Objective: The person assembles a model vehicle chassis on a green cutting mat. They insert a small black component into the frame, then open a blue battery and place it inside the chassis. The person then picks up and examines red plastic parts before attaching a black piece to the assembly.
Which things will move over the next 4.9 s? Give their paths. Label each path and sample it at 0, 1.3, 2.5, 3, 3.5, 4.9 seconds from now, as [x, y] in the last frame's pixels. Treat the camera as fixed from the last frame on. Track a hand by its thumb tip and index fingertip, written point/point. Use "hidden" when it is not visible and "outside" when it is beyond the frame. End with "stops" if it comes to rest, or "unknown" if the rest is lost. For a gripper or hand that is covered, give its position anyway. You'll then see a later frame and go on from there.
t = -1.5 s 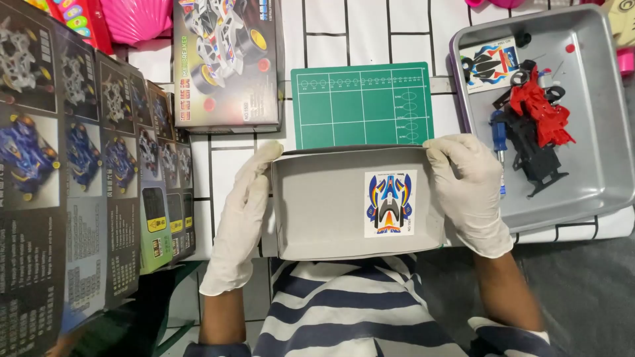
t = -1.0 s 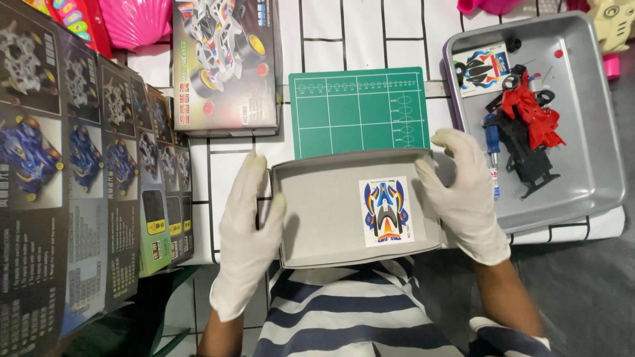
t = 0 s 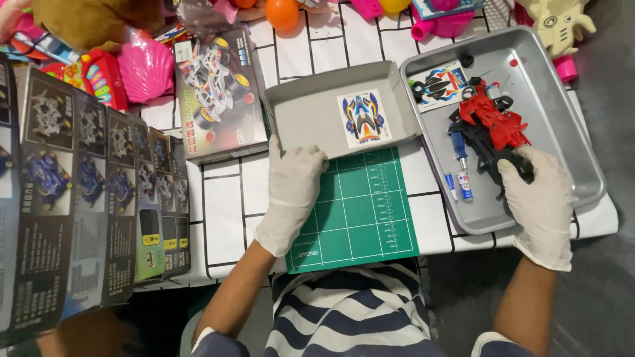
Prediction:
open gray cardboard box: [340, 112] [328, 61] stops
black model car chassis: [488, 151] [399, 198] [320, 183] stops
red plastic car body shell: [493, 119] [493, 119] [505, 170] [501, 166] stops
left hand: [326, 160]/[321, 167] [376, 227]/[384, 157] [335, 217]/[311, 157] [334, 220]/[313, 161] [337, 225]/[313, 161] [337, 219]/[295, 163]
right hand: [506, 164]/[512, 155] [418, 187]/[405, 174] [522, 165]/[524, 152] [494, 120]/[505, 123] [498, 128]/[499, 121] [362, 175]/[362, 174]

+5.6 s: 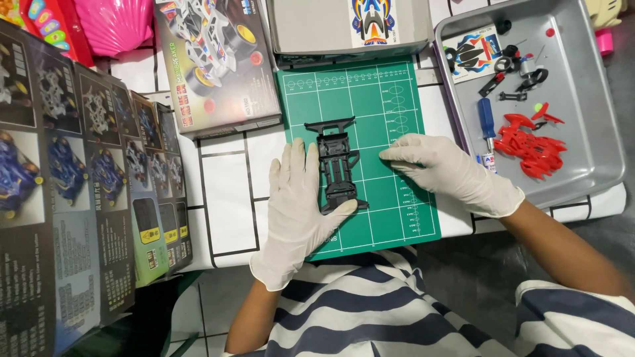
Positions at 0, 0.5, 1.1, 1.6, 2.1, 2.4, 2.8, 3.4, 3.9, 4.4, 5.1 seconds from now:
small metal contact piece: [383, 161] [362, 143] [342, 143] [327, 144] [326, 144] [339, 148] stops
left hand: [360, 205]/[313, 144] [359, 210]/[318, 146] [358, 210]/[320, 149] [359, 211]/[320, 147] [359, 210]/[320, 147] [360, 210]/[319, 147] [358, 211]/[319, 148] [373, 234]/[321, 144] [372, 225]/[308, 140] [370, 219]/[310, 138] [364, 215]/[308, 142]
right hand: [391, 160]/[383, 155] [364, 144]/[357, 135] [335, 160]/[320, 153] [332, 153]/[324, 134] [333, 148]/[323, 132] [344, 134]/[336, 125] [349, 163]/[342, 142] [529, 148]/[540, 116] [558, 100]/[550, 91] [534, 78]/[531, 48] [531, 58]/[520, 51]

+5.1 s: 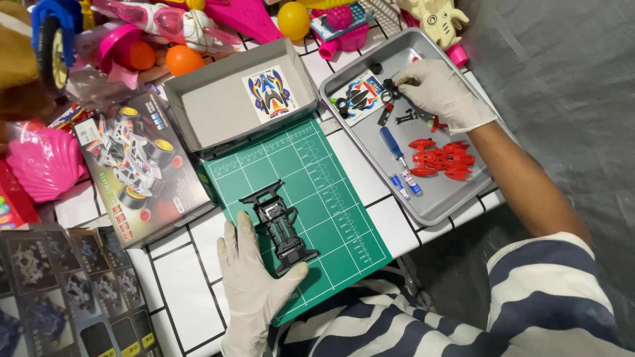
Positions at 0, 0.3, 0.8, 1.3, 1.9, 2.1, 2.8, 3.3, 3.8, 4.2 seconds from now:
left hand: [308, 264]/[240, 214] [308, 265]/[243, 215] [310, 263]/[246, 213] [309, 268]/[245, 215] [304, 269]/[242, 216] [306, 268]/[244, 217] [310, 260]/[255, 217] stops
right hand: [402, 87]/[393, 84] [406, 88]/[398, 87] [390, 117]/[386, 113] [327, 180]/[316, 187] [318, 183]/[312, 181] [315, 184]/[309, 180] [278, 206]/[274, 206] [287, 211]/[282, 210] [283, 213]/[281, 210] [283, 209]/[286, 212]

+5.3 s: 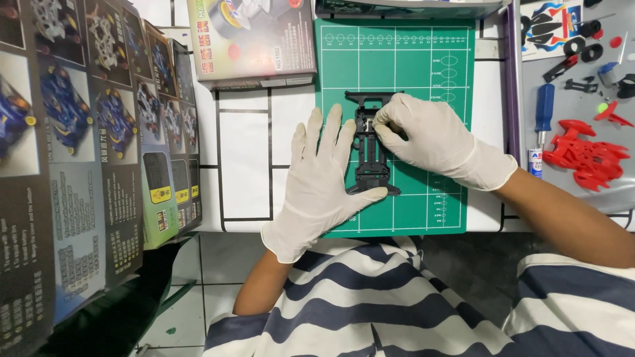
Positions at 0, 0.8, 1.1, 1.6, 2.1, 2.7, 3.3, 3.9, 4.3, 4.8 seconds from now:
left hand: [388, 191]/[351, 122] [388, 190]/[349, 121] [388, 191]/[349, 121] [389, 190]/[350, 121] [387, 191]/[350, 121] [387, 190]/[350, 121] [387, 190]/[351, 121] [387, 190]/[352, 120] [385, 189]/[353, 118] [376, 196]/[348, 115]
right hand: [382, 125]/[384, 124] [382, 139]/[375, 123] [380, 141]/[371, 125] [378, 132]/[371, 119] [381, 129]/[369, 105] [390, 125]/[365, 116] [386, 120]/[366, 113] [392, 119]/[369, 113] [422, 92]/[399, 88] outside

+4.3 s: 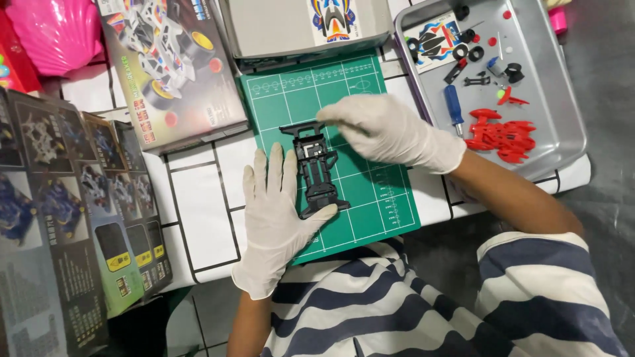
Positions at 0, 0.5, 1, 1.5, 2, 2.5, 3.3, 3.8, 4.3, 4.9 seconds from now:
small silver motor with blue cap: [496, 66] [496, 66] [496, 66] [497, 65] [496, 63] [416, 110] [351, 155] [361, 131] [418, 109] [429, 115]
left hand: [338, 206]/[292, 151] [323, 215]/[285, 150] [321, 208]/[289, 151] [323, 209]/[290, 151] [324, 210]/[290, 152] [319, 209]/[286, 153] [317, 211]/[282, 156] [329, 204]/[300, 166] [331, 153]/[348, 161] [370, 153]/[381, 149]
right hand: [340, 117]/[320, 118] [543, 46]/[528, 40] [518, 53]/[504, 57] [501, 65]/[499, 55] [497, 65]/[506, 57] [414, 114]/[415, 113] [349, 161]/[340, 144] [354, 138]/[354, 121] [418, 111]/[429, 98] [432, 117]/[442, 96]

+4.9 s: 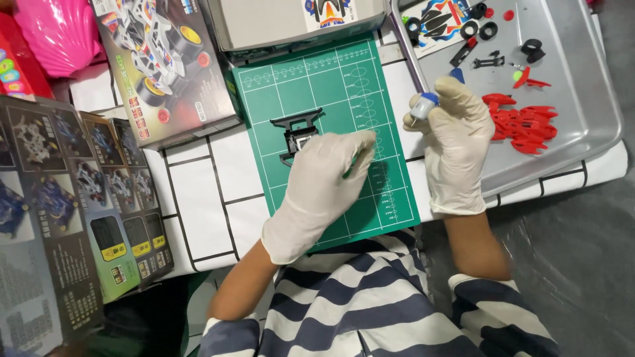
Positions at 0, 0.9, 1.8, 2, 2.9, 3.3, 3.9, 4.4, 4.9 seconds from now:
small silver motor with blue cap: [424, 106] [353, 178] [364, 185] [365, 187] [356, 190] [348, 191] [346, 201] [343, 206] [340, 209]
tiny white pinion gear: hidden [329, 199] [343, 200] [341, 202] [341, 213] [332, 214] [333, 221] [334, 223] hidden
left hand: [361, 147]/[371, 143] [334, 195]/[322, 189] [343, 209]/[341, 197] [342, 206]/[341, 197] [352, 209]/[333, 194] [342, 201]/[324, 186] [340, 210]/[333, 190] [339, 215]/[330, 198] [340, 219]/[329, 212]
right hand: [429, 108]/[439, 85] [340, 179]/[354, 162] [363, 188]/[374, 170] [353, 185]/[378, 173] [345, 192]/[357, 172] [347, 198]/[352, 173] [333, 205]/[344, 183] [323, 208]/[335, 191] [332, 220]/[332, 194]

